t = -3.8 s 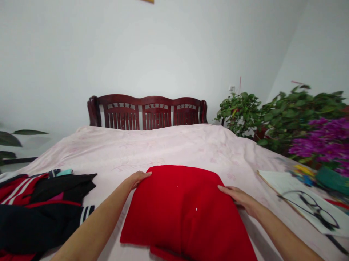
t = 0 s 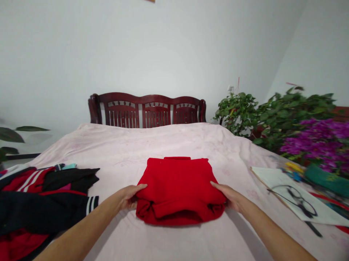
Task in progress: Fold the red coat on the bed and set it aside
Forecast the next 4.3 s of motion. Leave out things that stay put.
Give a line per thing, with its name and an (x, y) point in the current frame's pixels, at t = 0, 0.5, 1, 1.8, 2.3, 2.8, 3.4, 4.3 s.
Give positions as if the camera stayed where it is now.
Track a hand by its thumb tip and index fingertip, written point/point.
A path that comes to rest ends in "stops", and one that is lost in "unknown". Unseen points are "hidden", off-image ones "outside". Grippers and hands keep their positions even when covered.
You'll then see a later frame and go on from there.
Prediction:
red coat: (179, 188) (195, 159) (197, 165) (199, 165) (200, 163) (198, 164) (186, 177) (177, 190)
left hand: (149, 184)/(147, 191) (168, 162)/(167, 160) (176, 168)/(167, 163) (176, 179)/(183, 169) (176, 179)/(183, 169) (182, 183)/(181, 168) (147, 177)/(152, 166) (147, 147)/(149, 145)
right hand: (210, 183)/(207, 187) (224, 153)/(223, 151) unknown

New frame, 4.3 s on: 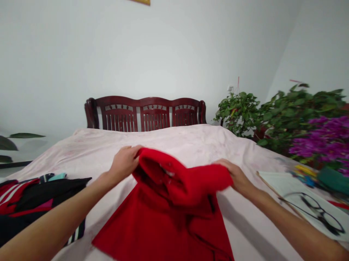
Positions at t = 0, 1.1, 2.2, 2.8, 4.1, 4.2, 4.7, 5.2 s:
red coat: (174, 203) (170, 208) (170, 218) (172, 219) (169, 224) (168, 224) (170, 217) (169, 233)
left hand: (140, 153)/(144, 150) (115, 209)/(115, 201) (118, 223)/(119, 206) (81, 252)/(84, 239) outside/(116, 241) (93, 256)/(115, 237) (129, 235)/(142, 220) (112, 249)/(121, 243)
right hand: (216, 166)/(212, 165) (215, 206)/(209, 192) (214, 217)/(209, 199) (226, 221)/(222, 207) outside/(222, 239) outside/(222, 242) (213, 242)/(199, 224) (228, 260)/(211, 241)

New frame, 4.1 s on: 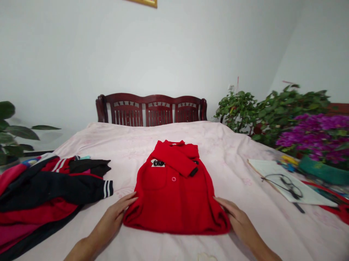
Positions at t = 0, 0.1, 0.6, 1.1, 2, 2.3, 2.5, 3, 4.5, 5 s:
red coat: (175, 190) (174, 190) (175, 185) (176, 185) (175, 160) (175, 159) (177, 135) (182, 156) (197, 151) (199, 150)
left hand: (125, 209)/(138, 198) (123, 206)/(137, 195) (146, 195)/(155, 187) (142, 193)/(145, 194) (158, 150)/(155, 153) (159, 147)/(158, 148) (157, 137)/(155, 131) (152, 168)/(160, 163) (185, 158)/(179, 155) (168, 184)/(172, 175)
right hand: (224, 211)/(214, 199) (225, 216)/(214, 201) (207, 201)/(198, 190) (215, 200)/(206, 194) (196, 151)/(196, 156) (194, 150)/(193, 150) (201, 134)/(201, 129) (216, 167)/(211, 165) (212, 145)/(215, 143) (187, 154)/(188, 149)

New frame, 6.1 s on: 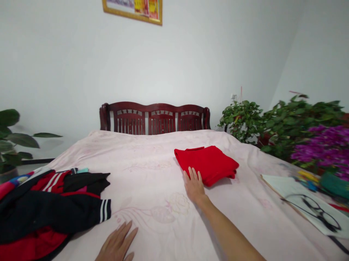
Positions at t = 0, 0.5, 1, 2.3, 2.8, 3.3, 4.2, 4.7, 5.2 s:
red coat: (207, 164) (207, 164) (207, 164) hidden hidden (219, 163) stops
left hand: (130, 248)/(138, 229) (127, 247)/(134, 228) (117, 237)/(121, 221) unknown
right hand: (185, 183)/(184, 172) (181, 198)/(182, 187) (181, 198)/(183, 189) unknown

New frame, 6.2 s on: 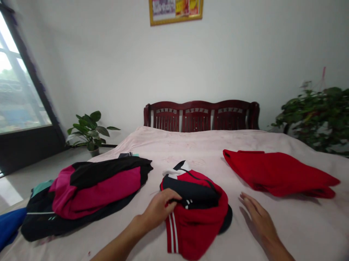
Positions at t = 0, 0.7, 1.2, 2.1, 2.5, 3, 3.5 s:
red, navy and white track jacket: (195, 207) (192, 206) (191, 205) (202, 203) (221, 205) (191, 184) (188, 201)
left hand: (173, 202)/(181, 199) (136, 176)/(142, 176) unknown
right hand: (245, 199)/(241, 193) (218, 203)/(218, 189) (218, 199)/(213, 192) (242, 152)/(243, 151) (264, 144)/(264, 143) (250, 165)/(249, 166) (236, 180)/(241, 182)

